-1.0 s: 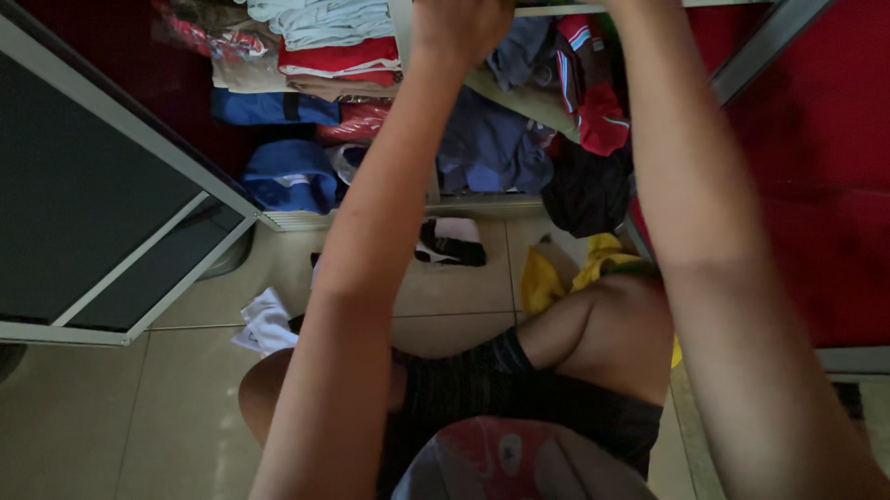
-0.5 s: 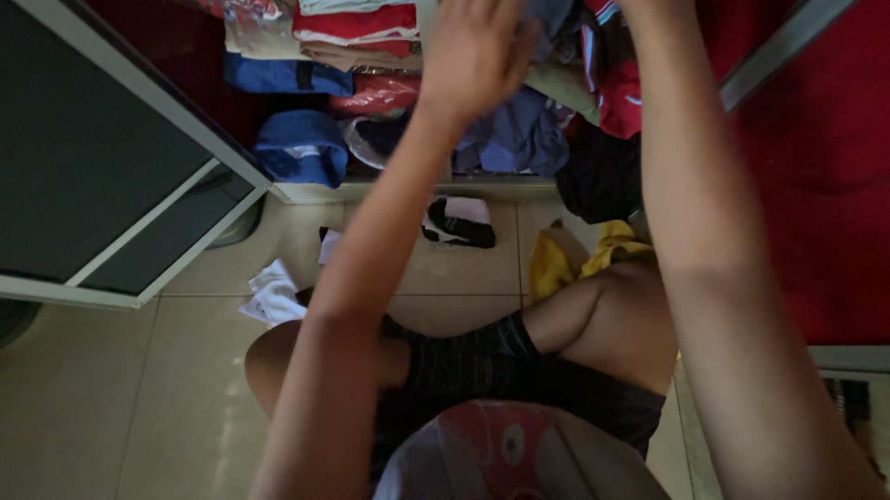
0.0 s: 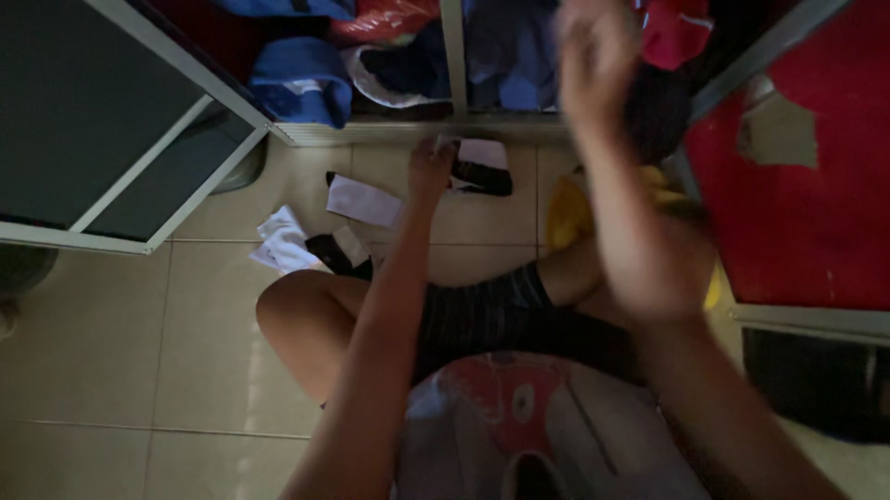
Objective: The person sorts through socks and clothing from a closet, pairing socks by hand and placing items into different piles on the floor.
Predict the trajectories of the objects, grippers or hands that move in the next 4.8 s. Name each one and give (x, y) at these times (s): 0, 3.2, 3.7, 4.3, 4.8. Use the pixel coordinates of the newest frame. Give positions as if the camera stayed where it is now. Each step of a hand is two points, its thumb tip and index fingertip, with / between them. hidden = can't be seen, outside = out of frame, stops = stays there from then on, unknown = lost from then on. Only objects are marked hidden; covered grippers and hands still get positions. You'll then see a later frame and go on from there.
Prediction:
black socks with white zigzag cuffs: hidden (463, 169) (465, 165) (453, 169) (484, 97)
left hand: (448, 150)/(443, 147) (429, 16)/outside (441, 199)/(451, 171) (443, 182)/(436, 152) (475, 118)/(476, 107)
right hand: (567, 23)/(555, 15) (525, 52)/(521, 47) (490, 171)/(493, 170) (466, 170)/(464, 154) (496, 146)/(541, 75)

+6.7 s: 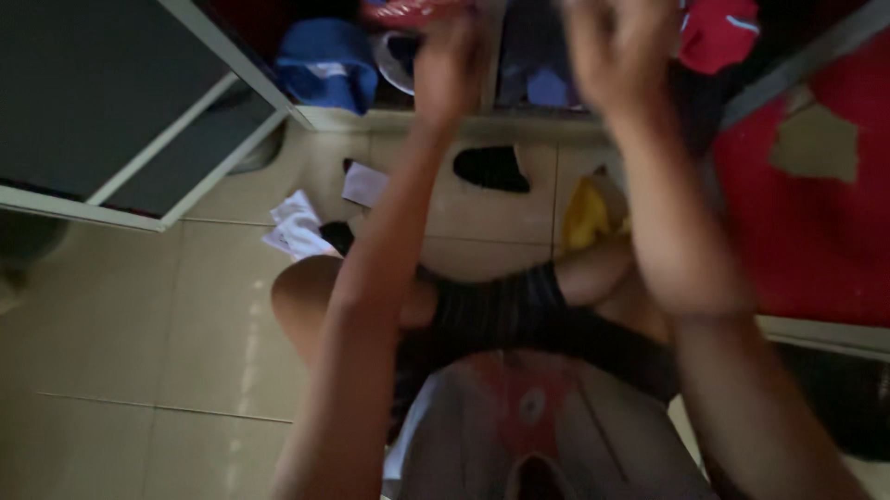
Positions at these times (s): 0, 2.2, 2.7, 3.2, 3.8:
left hand: (478, 47)/(474, 39) outside outside (485, 41)/(484, 7) (461, 192)/(467, 163)

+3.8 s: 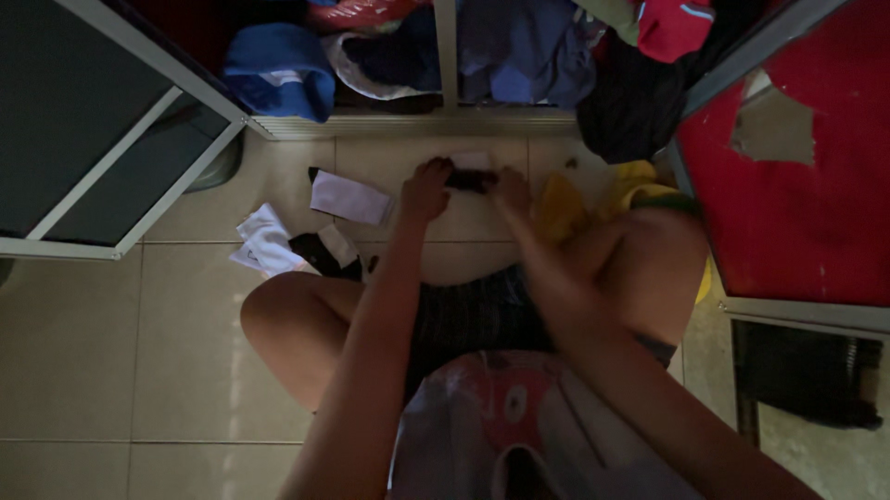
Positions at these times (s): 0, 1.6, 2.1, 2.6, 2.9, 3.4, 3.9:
lavender-white socks with black tip: (349, 197) (349, 197) (349, 197) (349, 199) (359, 195) (397, 194) (438, 158)
left hand: (445, 195)/(448, 166) (446, 124)/(437, 103) (374, 195)/(359, 183) (373, 218)/(352, 197) (366, 193)/(328, 180) (378, 194)/(366, 190) (442, 144)/(427, 118)

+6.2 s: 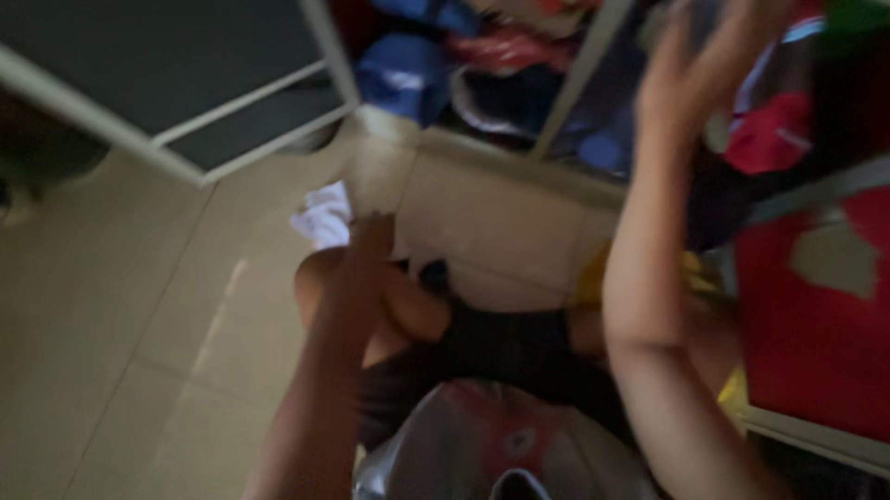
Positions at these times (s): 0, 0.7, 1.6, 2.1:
cream and black socks: hidden (387, 249) (539, 182) (539, 186)
left hand: (390, 242)/(388, 221) (384, 241)/(384, 226) (504, 220)/(500, 195) (519, 224)/(510, 218)

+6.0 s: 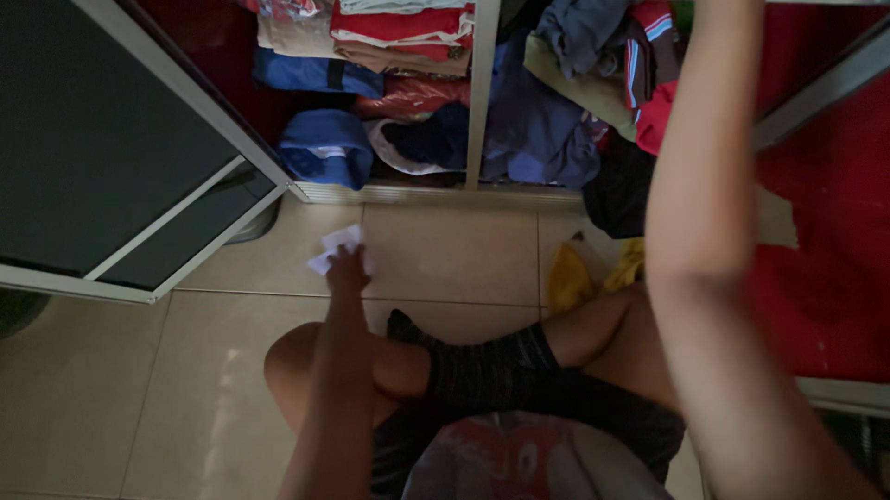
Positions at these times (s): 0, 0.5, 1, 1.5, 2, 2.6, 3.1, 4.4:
white socks with blue logo: (339, 249) (375, 250) (438, 233) (470, 218) (448, 225) (457, 245) stops
left hand: (372, 277)/(359, 244) (380, 244)/(379, 230) (414, 244)/(427, 213) (465, 246)/(465, 226) (399, 220)/(396, 205) (449, 240)/(451, 234) (446, 235)/(449, 227) (446, 264)/(445, 244)

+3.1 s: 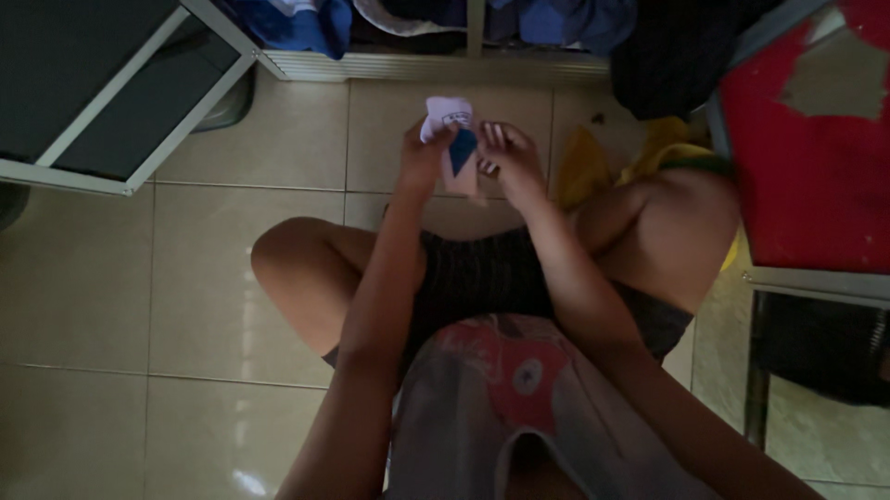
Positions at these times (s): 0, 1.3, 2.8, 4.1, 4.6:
white socks with blue logo: (455, 142) (461, 143) (459, 174) (454, 154) (456, 165)
left hand: (451, 128)/(454, 118) (453, 165)/(452, 142) (446, 183)/(425, 161) (443, 167)/(434, 171) (450, 181)/(436, 168)
right hand: (482, 151)/(483, 132) (491, 145)/(483, 148) (502, 184)/(513, 169) (463, 186)/(460, 171) (465, 182)/(470, 170)

